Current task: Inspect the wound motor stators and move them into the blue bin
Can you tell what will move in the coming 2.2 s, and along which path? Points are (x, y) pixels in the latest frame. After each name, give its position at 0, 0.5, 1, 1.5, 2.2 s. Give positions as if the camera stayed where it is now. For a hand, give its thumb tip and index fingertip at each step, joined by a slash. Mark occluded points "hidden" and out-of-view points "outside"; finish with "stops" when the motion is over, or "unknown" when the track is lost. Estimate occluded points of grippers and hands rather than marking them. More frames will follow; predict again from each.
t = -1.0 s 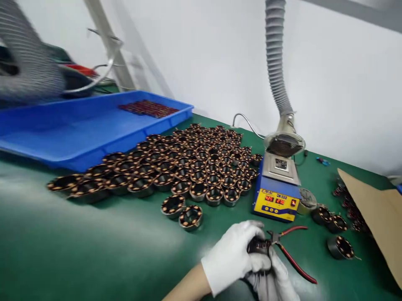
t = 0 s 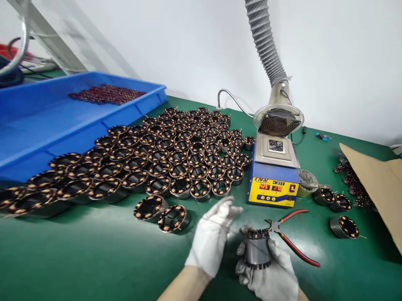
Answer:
left hand: (229, 204)/(232, 199) (242, 216)/(241, 215) (231, 211)/(235, 199) (244, 224)/(243, 210) (243, 229)/(245, 226)
right hand: (268, 239)/(244, 235) (265, 240)/(241, 248) (241, 264)/(252, 233) (241, 260)/(251, 253) (240, 262)/(248, 248)

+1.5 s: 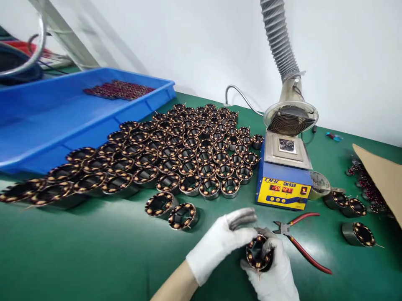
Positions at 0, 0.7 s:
left hand: (256, 226)/(253, 210) (255, 231)/(255, 227)

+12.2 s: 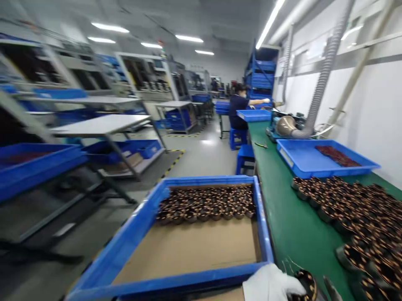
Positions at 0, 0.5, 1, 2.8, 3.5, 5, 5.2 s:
wound motor stator: (304, 286) (148, 235) hidden hidden hidden hidden hidden
wound motor stator: hidden hidden (368, 281) outside outside outside outside
left hand: outside/(292, 291) (166, 228)/(159, 233) unknown

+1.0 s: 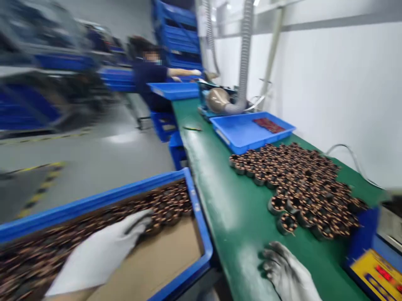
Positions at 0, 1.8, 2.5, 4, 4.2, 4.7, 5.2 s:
wound motor stator: (287, 224) outside outside outside outside outside outside
right hand: (288, 259)/(277, 249) outside/(338, 282) outside/(342, 290) outside outside outside outside

